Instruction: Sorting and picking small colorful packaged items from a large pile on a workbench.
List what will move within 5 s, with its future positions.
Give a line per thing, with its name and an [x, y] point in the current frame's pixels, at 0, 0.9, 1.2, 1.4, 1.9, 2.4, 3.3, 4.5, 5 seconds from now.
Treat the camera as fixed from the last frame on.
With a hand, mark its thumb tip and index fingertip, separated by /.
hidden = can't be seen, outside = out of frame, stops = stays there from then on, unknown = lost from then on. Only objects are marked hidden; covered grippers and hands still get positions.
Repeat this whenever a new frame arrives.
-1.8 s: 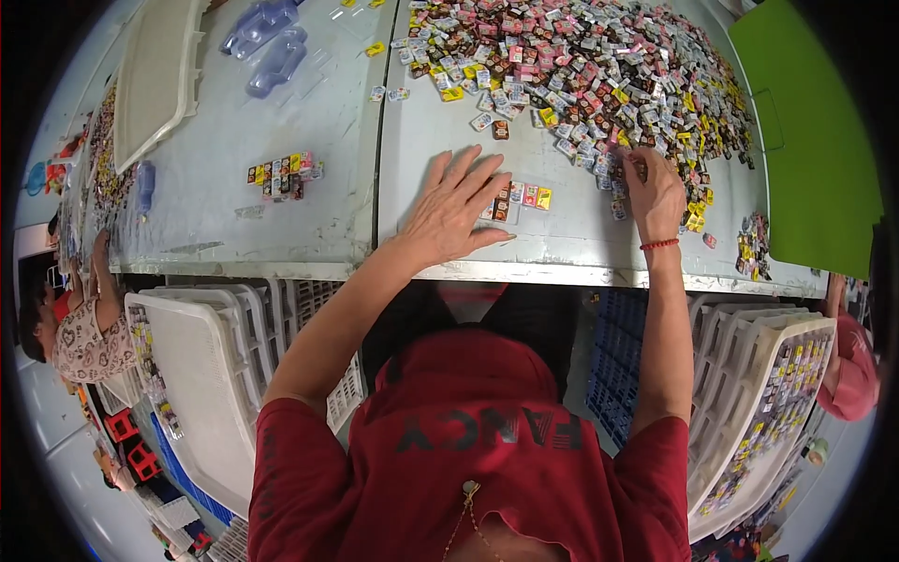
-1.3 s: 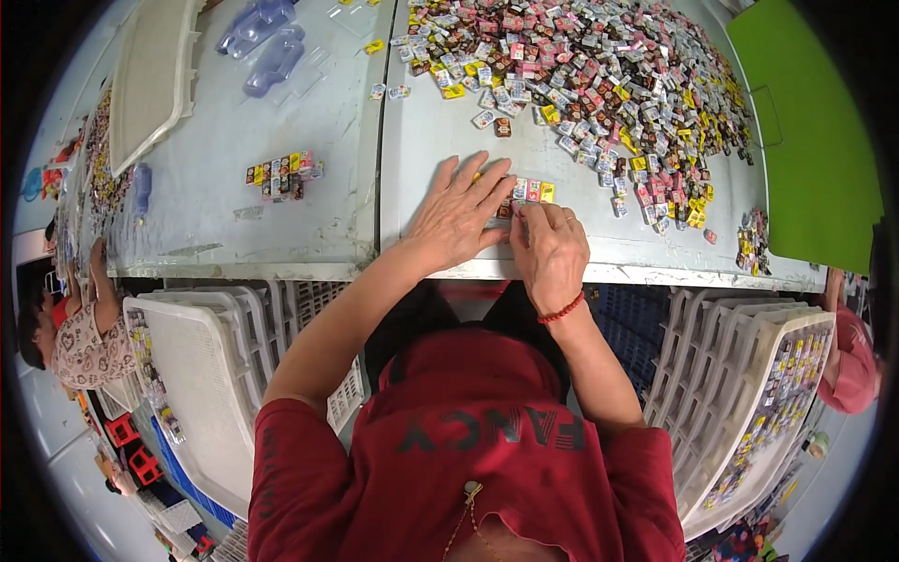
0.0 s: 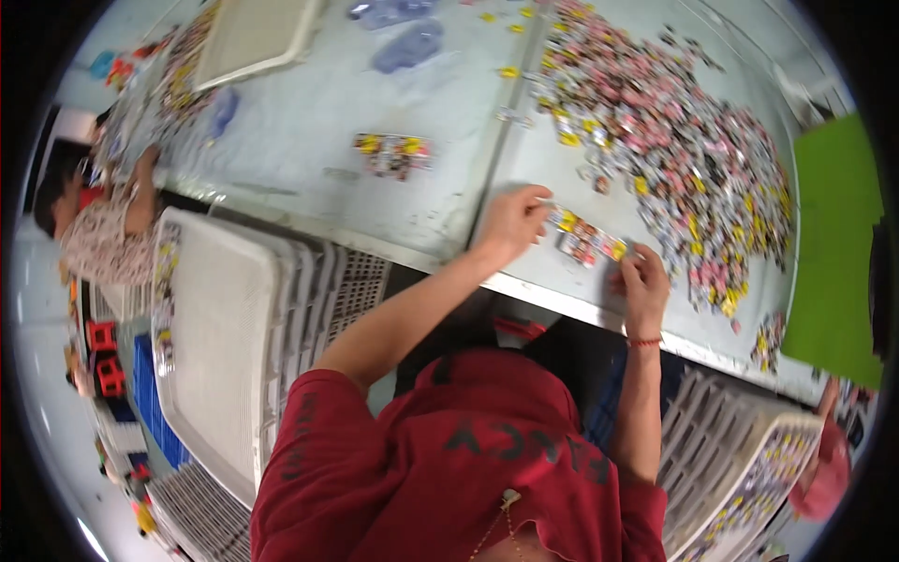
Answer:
clear blister tray filled with colorful packets: [586, 237] [398, 152] [399, 150] [404, 155] [402, 147] [409, 140] [391, 166] stops
clear blister tray filled with colorful packets: [392, 153] [392, 153] [396, 163] [401, 167] [400, 161] [407, 155] [386, 179] stops
stack of bluish empty blister trays: [407, 46] [407, 46] [407, 46] [407, 46] [407, 46] [407, 46] [411, 45] [416, 34] [495, 85]
left hand: [547, 211]/[545, 197] [343, 142]/[340, 139] [346, 138]/[362, 144] [359, 139]/[375, 148] [367, 131]/[381, 140] [368, 135]/[389, 150] [412, 68]/[404, 63] [441, 52]/[406, 19] [493, 111]/[480, 66]
right hand: [622, 258]/[628, 244] [432, 153]/[449, 113] [433, 176]/[426, 116] [443, 182]/[432, 127] [449, 169]/[439, 127] [448, 167]/[444, 131] [437, 217]/[428, 147] [594, 275]/[605, 251] [593, 280]/[603, 257]

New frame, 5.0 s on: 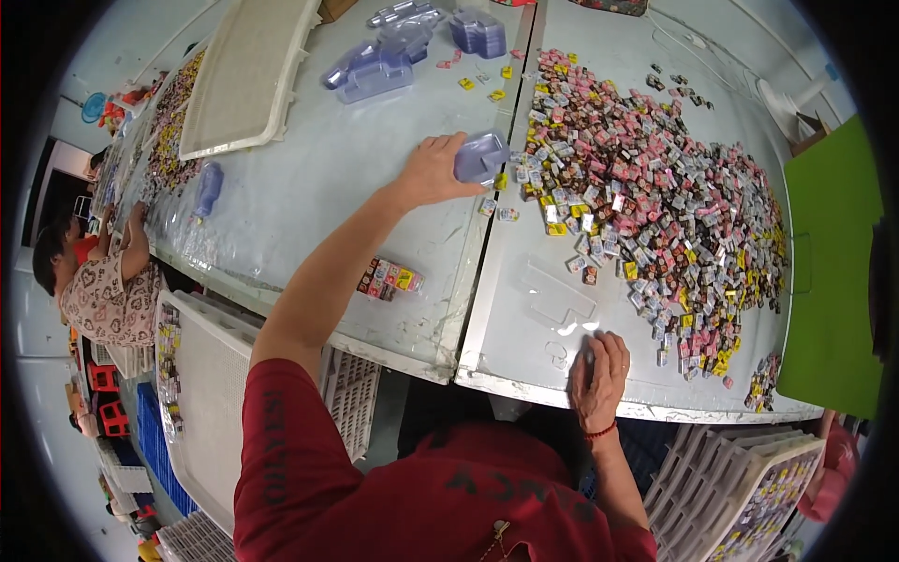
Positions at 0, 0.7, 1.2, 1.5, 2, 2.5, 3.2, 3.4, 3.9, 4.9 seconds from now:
stack of bluish empty blister trays: [479, 159] [460, 157] stops
single clear blister tray: [558, 296] [589, 295] [587, 326] [587, 326] [587, 326] [587, 326] [587, 326] [587, 326] [539, 326] [553, 318]
small brown packet: [590, 275] [590, 275] [590, 275] [590, 275] [613, 282] [611, 296] [580, 303] [571, 305] [545, 311] [543, 310]
small white-blue packet: hidden hidden [593, 269] [593, 269] [595, 271] [589, 256] [551, 272] [531, 287] [528, 309] [528, 308]
left hand: [478, 189]/[462, 137] [572, 273]/[583, 254] [560, 341]/[566, 324] [570, 291]/[568, 275] [573, 280]/[575, 268] [580, 269]/[585, 260] [559, 277]/[551, 263] [530, 285]/[527, 269] [523, 317]/[524, 306] [543, 251]/[548, 236]
right hand: [584, 358]/[592, 338] [630, 315]/[639, 294] [632, 326]/[634, 304] [613, 296]/[617, 280] [612, 288]/[615, 270] [609, 301]/[615, 281] [614, 259]/[624, 248] [605, 276]/[614, 259] [544, 313]/[549, 301] [595, 175]/[595, 155]

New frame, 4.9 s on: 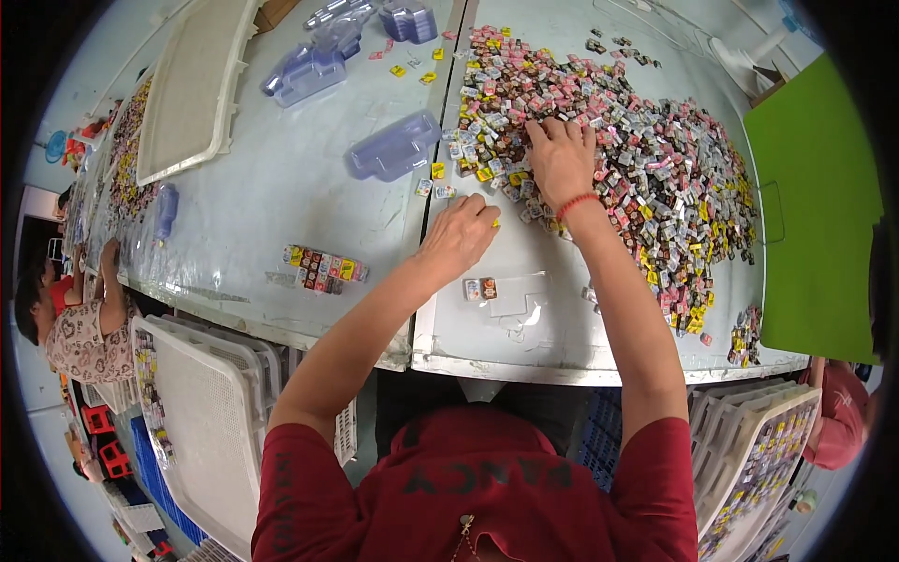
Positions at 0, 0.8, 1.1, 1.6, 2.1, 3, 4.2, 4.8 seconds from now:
single clear blister tray: [507, 294] [507, 294] [507, 294] [507, 294] [507, 294] [507, 294] [559, 352] [550, 336]
small brown packet: hidden hidden [447, 243] [453, 263] [492, 271] [501, 292] hidden hidden
small pink packet: hidden hidden hidden [518, 269] [507, 281] [514, 289] [551, 342] [545, 327]
small dark brown packet: hidden hidden hidden [537, 261] [520, 275] [527, 286] [563, 344] [558, 330]
left hand: [489, 231]/[493, 215] [484, 195]/[490, 182] [454, 247]/[454, 236] [450, 280]/[454, 262] [482, 286]/[485, 264] [500, 305]/[500, 288] [537, 343]/[551, 332] [519, 368]/[537, 314]
right hand: [535, 148]/[532, 128] [531, 205]/[524, 191] [526, 264]/[527, 248] [538, 273]/[533, 241] [535, 287]/[532, 265] [535, 298]/[533, 275] [558, 352]/[568, 339] [528, 354]/[551, 318]

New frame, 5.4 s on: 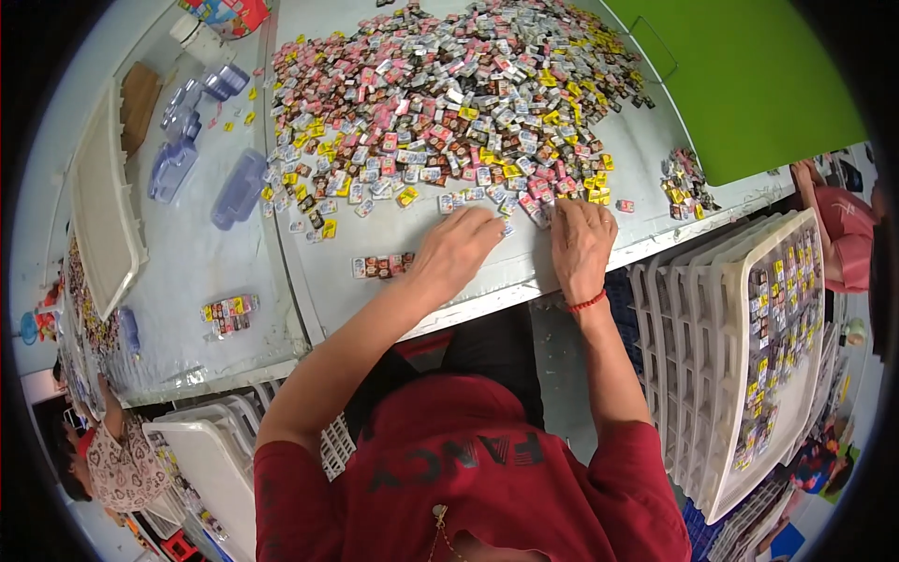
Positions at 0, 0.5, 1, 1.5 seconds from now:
left hand: [491, 242]/[497, 223] [514, 200]/[528, 182] [561, 159]/[564, 152] [483, 283]/[482, 272]
right hand: [556, 219]/[555, 204] [576, 200]/[580, 184] [572, 179]/[573, 171] [502, 267]/[498, 249]

